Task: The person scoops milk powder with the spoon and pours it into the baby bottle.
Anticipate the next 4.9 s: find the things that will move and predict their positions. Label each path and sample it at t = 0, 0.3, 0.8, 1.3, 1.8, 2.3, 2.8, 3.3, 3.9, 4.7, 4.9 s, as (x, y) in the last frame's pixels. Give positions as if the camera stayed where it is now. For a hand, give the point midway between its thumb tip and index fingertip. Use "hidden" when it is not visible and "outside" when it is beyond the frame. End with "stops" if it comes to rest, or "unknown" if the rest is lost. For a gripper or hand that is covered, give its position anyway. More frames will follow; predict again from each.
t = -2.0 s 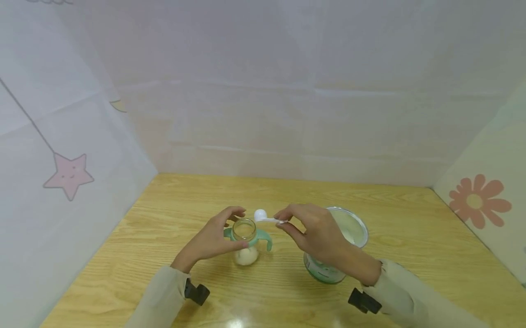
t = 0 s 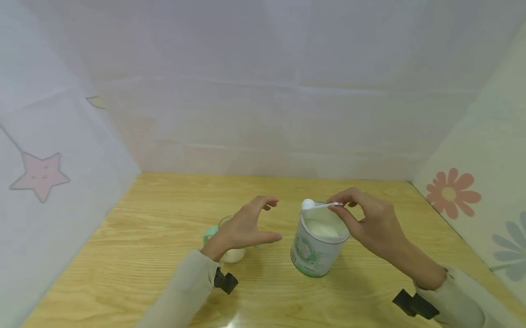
white plastic measuring spoon: (318, 206) (323, 206) (324, 206) (327, 208) (334, 210) (341, 209) (349, 210) (348, 211) (348, 215) stops
white and green milk powder can: (319, 241) (319, 241) (319, 241) (321, 240) (326, 239) (332, 239) (343, 238) (346, 238) stops
left hand: (285, 219) (294, 220) (305, 225) (314, 231) (319, 230) (327, 230) (338, 230) (335, 231) (335, 231) (344, 230) (344, 230)
right hand: (337, 207) (340, 207) (343, 202) (343, 196) (346, 195) (353, 194) (361, 193) (361, 198) (362, 203) (360, 209) (360, 207)

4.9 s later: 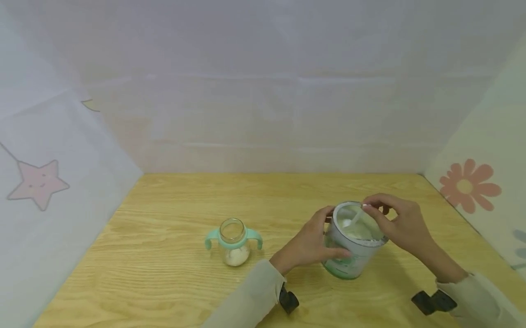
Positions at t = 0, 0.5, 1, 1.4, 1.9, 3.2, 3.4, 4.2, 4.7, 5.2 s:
white plastic measuring spoon: (356, 217) (354, 219) (355, 218) (354, 218) (355, 220) (361, 226) (363, 224) (367, 226) stops
right hand: (369, 207) (368, 212) (369, 211) (367, 210) (364, 212) (370, 217) (370, 214) (376, 213) (379, 212) (381, 212)

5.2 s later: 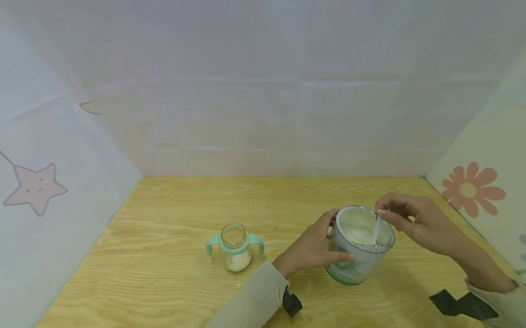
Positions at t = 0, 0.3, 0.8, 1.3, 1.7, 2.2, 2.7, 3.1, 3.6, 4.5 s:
white plastic measuring spoon: (376, 231) (376, 229) (378, 227) (379, 223) (377, 220) (374, 224) (374, 224) (373, 228) (374, 223) (378, 208)
right hand: (386, 217) (386, 214) (389, 208) (390, 202) (388, 198) (385, 201) (382, 202) (380, 205) (382, 201) (386, 182)

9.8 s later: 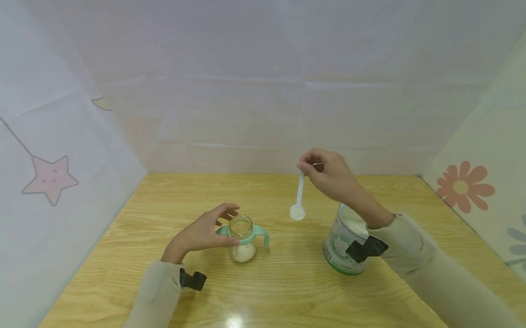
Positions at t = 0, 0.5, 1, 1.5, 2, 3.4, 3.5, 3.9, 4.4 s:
white plastic measuring spoon: (299, 196) (292, 199) (283, 203) (276, 206) (271, 207) (251, 204) (249, 204) (245, 203) (242, 206)
right hand: (305, 167) (298, 171) (287, 177) (280, 180) (275, 180) (253, 178) (251, 178) (247, 179) (245, 183)

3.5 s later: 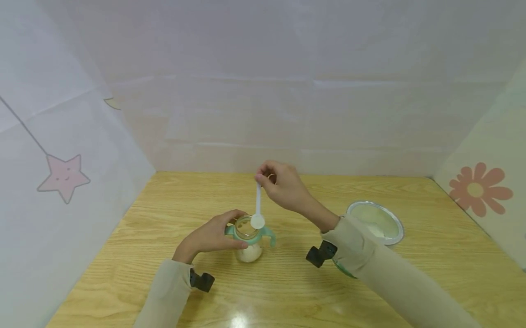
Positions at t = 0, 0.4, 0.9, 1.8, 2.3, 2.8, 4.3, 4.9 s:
white plastic measuring spoon: (258, 205) (254, 203) (251, 206) (252, 211) (253, 213) (253, 216) (258, 222) (257, 223)
right hand: (261, 179) (256, 179) (255, 184) (256, 191) (259, 197) (261, 204) (271, 223) (272, 224)

